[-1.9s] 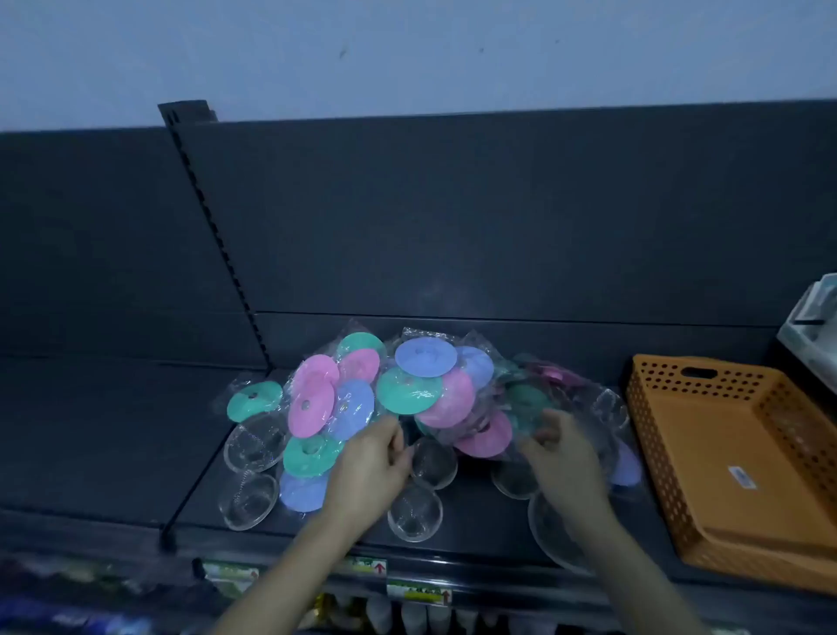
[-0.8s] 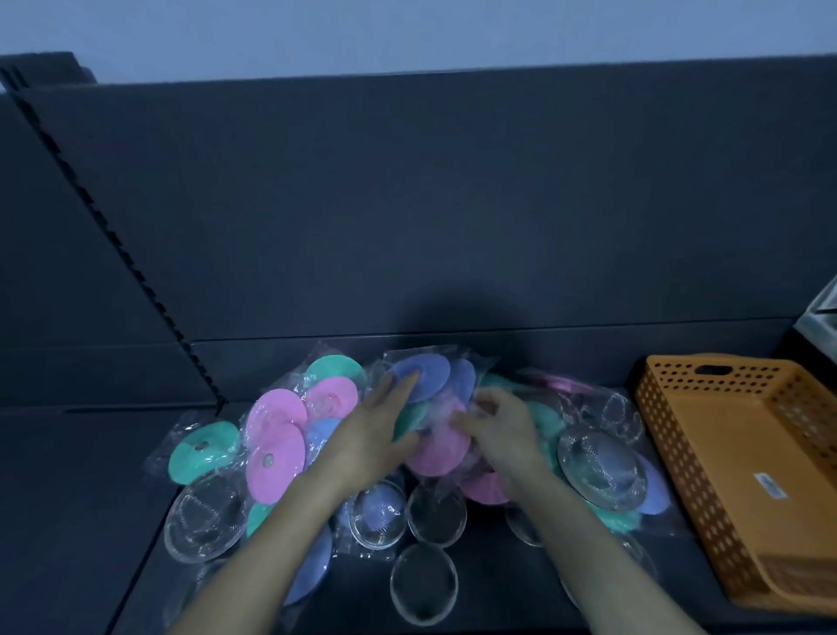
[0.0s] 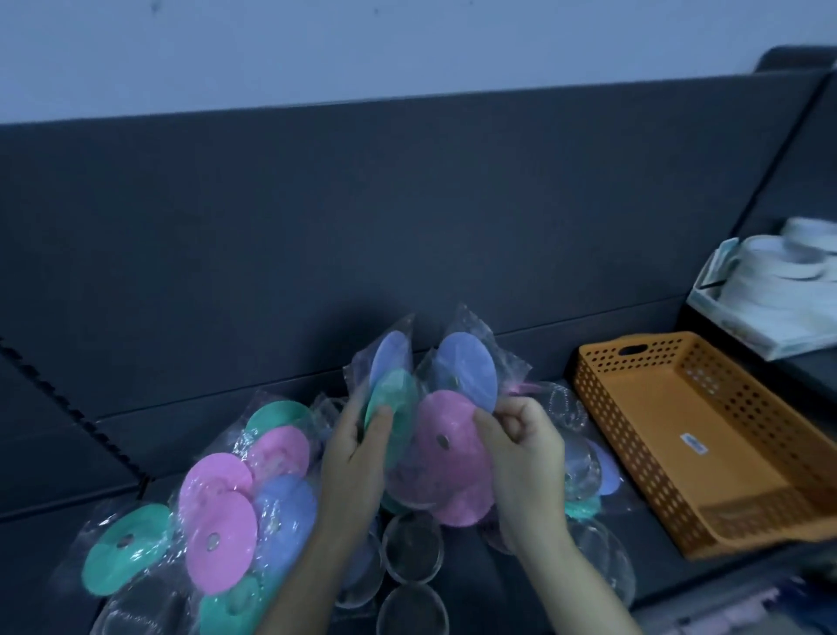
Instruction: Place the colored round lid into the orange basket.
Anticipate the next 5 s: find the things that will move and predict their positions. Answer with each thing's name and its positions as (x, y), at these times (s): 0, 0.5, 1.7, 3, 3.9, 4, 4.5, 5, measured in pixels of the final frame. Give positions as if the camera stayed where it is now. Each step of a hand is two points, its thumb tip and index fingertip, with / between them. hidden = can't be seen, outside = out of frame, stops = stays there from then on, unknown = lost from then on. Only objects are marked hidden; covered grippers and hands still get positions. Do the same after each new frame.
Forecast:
wrapped blue and green lids: (390, 390) (606, 340) hidden (630, 398) stops
wrapped blue and pink lids: (458, 408) (660, 374) (633, 379) (666, 435) stops
wrapped green and pink lids: (499, 393) (499, 393) (499, 393) (461, 387) (459, 371) (471, 370) (613, 343) (748, 375)
wrapped blue and pink lids: (251, 530) (251, 530) (251, 530) (251, 530) (260, 453) (305, 428) (553, 366) (698, 400)
left hand: (390, 402)/(387, 369) (615, 364)/(610, 327) (560, 407)/(536, 368) (352, 490)/(291, 443) (259, 489)/(240, 415) (302, 471)/(287, 395) (565, 395)/(570, 327) (696, 401)/(720, 366)
right hand: (477, 413)/(482, 417) (687, 376)/(689, 351) (633, 371)/(633, 361) (512, 391)/(494, 387) (491, 374)/(482, 375) (504, 373)/(494, 375) (652, 353)/(638, 344) (785, 382)/(777, 366)

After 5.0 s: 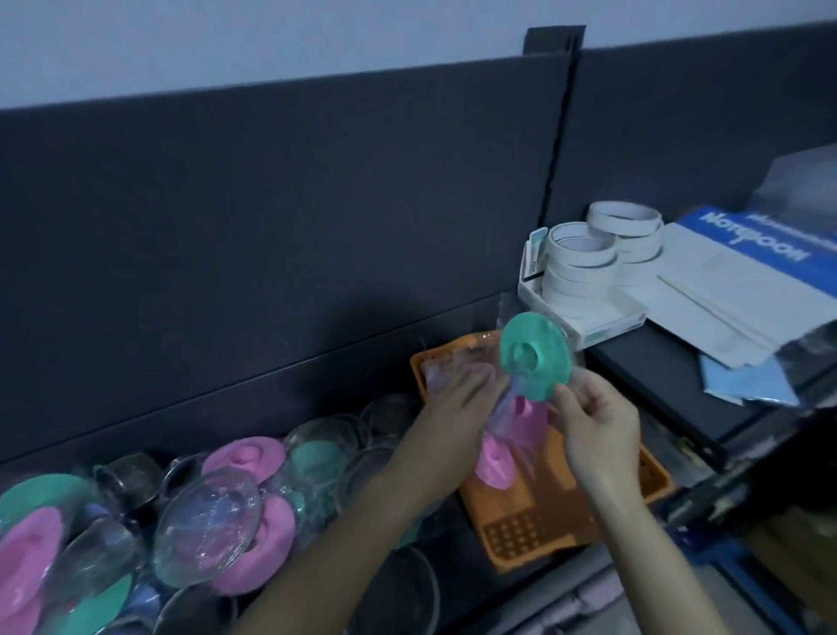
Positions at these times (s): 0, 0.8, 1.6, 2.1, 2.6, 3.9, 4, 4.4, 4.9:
wrapped green and pink lids: (532, 377) (493, 425) (528, 449) stops
wrapped blue and pink lids: (497, 406) (471, 433) stops
wrapped pink lid: (26, 556) (26, 556) (26, 556) (26, 556) outside (25, 456) (63, 443) (244, 380) (450, 333)
pair of wrapped pink lids: (254, 511) (254, 511) (254, 511) (254, 511) (254, 511) (231, 434) (251, 419) (328, 363) (489, 324)
left hand: (479, 414)/(504, 371) (421, 465)/(417, 414) (172, 575)/(137, 513) (92, 593)/(19, 521) outside (20, 489)/(3, 442) (62, 472)/(45, 427) (240, 406)/(211, 350) (466, 360)/(449, 315)
right hand: (556, 384)/(540, 370) (469, 471)/(479, 440) (268, 557)/(261, 496) (190, 598)/(182, 548) (221, 586)/(194, 480) (235, 445)/(237, 419) (255, 429)/(259, 413) (336, 378)/(330, 360) (486, 356)/(491, 334)

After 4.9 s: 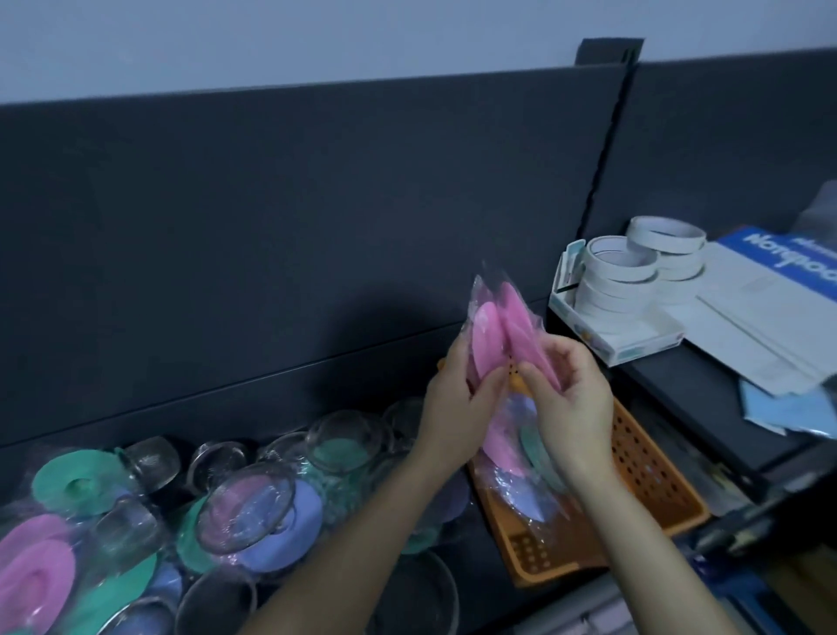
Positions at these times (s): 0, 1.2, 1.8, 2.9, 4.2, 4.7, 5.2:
wrapped pink lid: (487, 340) (490, 414) stops
pair of wrapped pink lids: (526, 334) (513, 398) stops
bunch of wrapped green, blue and pink lids: (268, 520) (268, 520) (268, 520) (268, 520) (223, 470) (201, 471) (187, 475)
bunch of wrapped green lids: hidden (333, 484) (333, 484) (333, 484) (333, 484) (323, 479) (326, 450)
left hand: (501, 369)/(486, 322) (350, 545)/(339, 462) (262, 587)/(301, 493) (286, 568)/(322, 475) (219, 454)/(228, 429) (183, 464)/(188, 450) (163, 470)/(165, 458)
right hand: (522, 366)/(529, 344) (400, 494)/(399, 437) (378, 556)/(372, 465) (361, 564)/(370, 477) (337, 476)/(331, 465) (288, 548)/(311, 463) (333, 473)/(327, 437)

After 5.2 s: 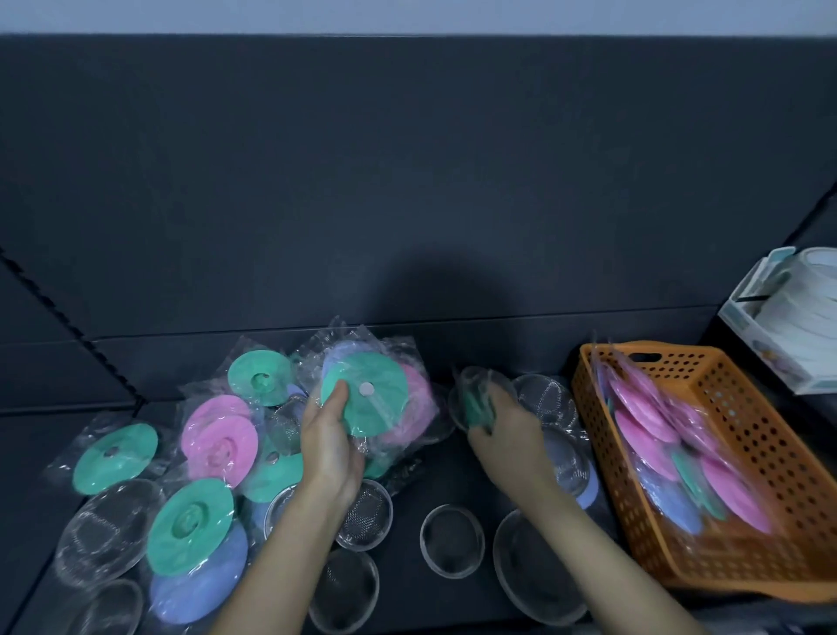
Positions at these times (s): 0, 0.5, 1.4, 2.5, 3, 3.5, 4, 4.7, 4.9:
bunch of wrapped green, blue and pink lids: (370, 391) (480, 369) (737, 346) (671, 377) (662, 377) stops
bunch of wrapped green lids: (476, 403) (560, 389) (777, 394) hidden (731, 449) stops
large metal mesh strainer: (558, 462) (558, 462) (558, 462) (558, 462) (558, 462) (503, 457) (476, 471) stops
large metal mesh strainer: (375, 434) (375, 434) (375, 434) (375, 434) (375, 434) (375, 442) (399, 432) (470, 466) (470, 466)
left hand: (349, 383)/(351, 373) (454, 356)/(466, 341) (745, 354)/(736, 341) (657, 382)/(633, 330) (486, 438)/(472, 404) (402, 468)/(375, 403) (405, 454)/(388, 394) (407, 464)/(392, 414) (402, 492)/(384, 422)
right hand: (481, 426)/(477, 391) (559, 394)/(558, 374) (768, 417)/(770, 356) (679, 435)/(696, 392) (546, 449)/(551, 403) (499, 468)/(507, 419) (476, 471)/(475, 430) (530, 488)/(531, 451) (526, 499)/(533, 431)

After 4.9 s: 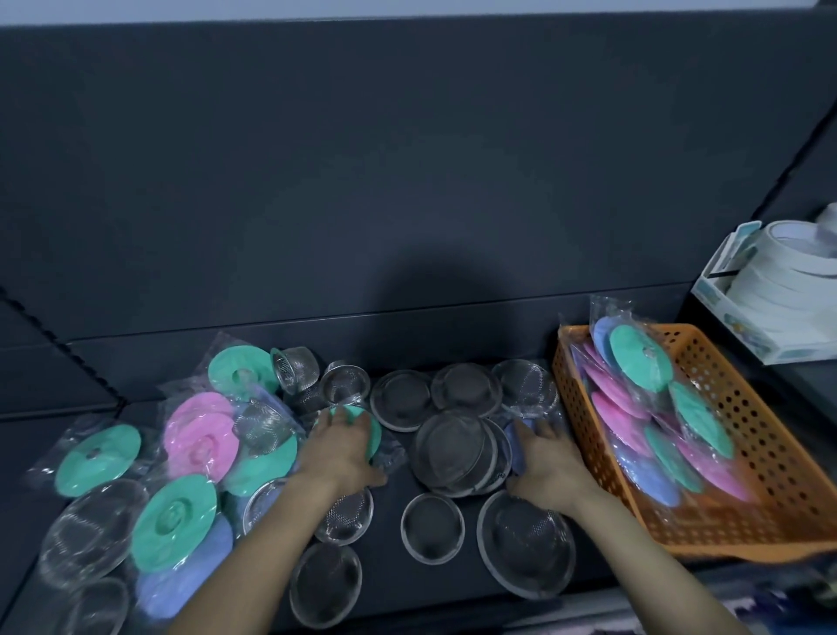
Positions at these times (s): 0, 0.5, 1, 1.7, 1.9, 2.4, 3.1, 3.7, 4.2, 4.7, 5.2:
wrapped green lid: (353, 429) (338, 407) (320, 381) (314, 404) (326, 408) (421, 399) (630, 332) (590, 375) (602, 377) stops
wrapped blue lid: (523, 445) (495, 412) (475, 389) (424, 416) (431, 408) (419, 393) (649, 325) (669, 400) (648, 395) stops
pair of wrapped green lids: hidden hidden (202, 496) (202, 496) (202, 496) (202, 496) (202, 496) (202, 496) (202, 496) (211, 423) (120, 412)
left hand: (386, 479)/(367, 412) (360, 427)/(370, 401) (323, 392)/(309, 344) (309, 413)/(310, 383) (319, 394)/(319, 375) (363, 389)/(435, 384) (395, 423)/(387, 393) (276, 452)/(253, 408) (298, 481)/(272, 408) (225, 457)/(229, 404) (138, 414)/(133, 379)
right hand: (508, 480)/(515, 414) (538, 448)/(526, 402) (496, 376)/(484, 347) (455, 407)/(433, 371) (461, 399)/(440, 368) (372, 440)/(414, 363) (643, 363)/(657, 305) (541, 415)/(586, 353) (433, 436)/(447, 391) (345, 464)/(354, 416) (295, 454)/(309, 430)

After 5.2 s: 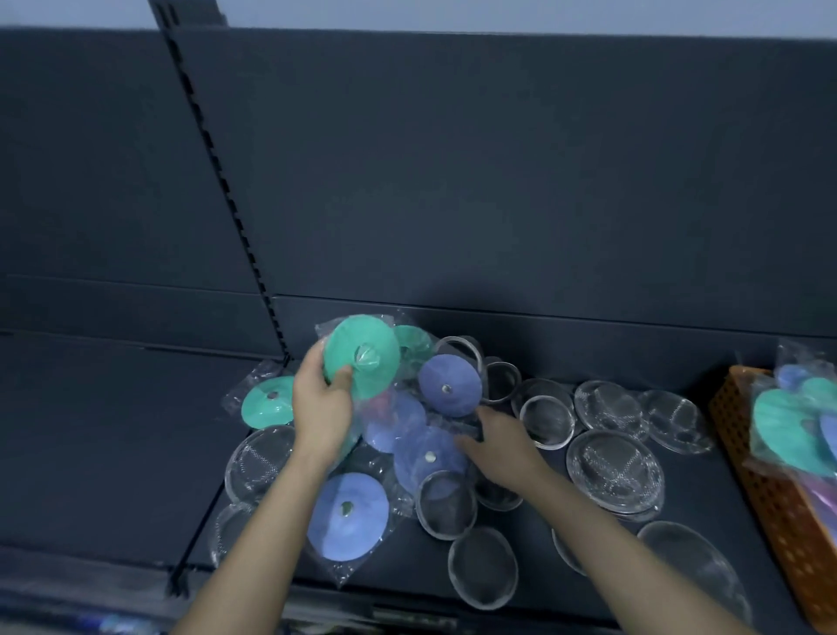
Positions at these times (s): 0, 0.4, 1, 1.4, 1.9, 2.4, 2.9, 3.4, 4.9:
pair of wrapped green lids: (361, 361) (344, 366) (376, 385) (363, 360) (438, 346) (673, 356) outside outside outside
pair of wrapped blue lids: (441, 422) (438, 418) (449, 410) (455, 395) (535, 379) (781, 420) outside outside hidden
left hand: (347, 367)/(349, 337) (333, 373)/(331, 349) (370, 393)/(369, 395) (351, 360)/(358, 343) (420, 350)/(425, 332) (634, 352)/(640, 339) outside outside/(805, 363) (504, 451)/(493, 418)
right hand: (457, 435)/(464, 417) (471, 426)/(457, 419) (471, 401)/(495, 377) (479, 386)/(482, 387) (574, 367)/(584, 386) outside/(818, 428) outside outside (568, 471)/(564, 433)

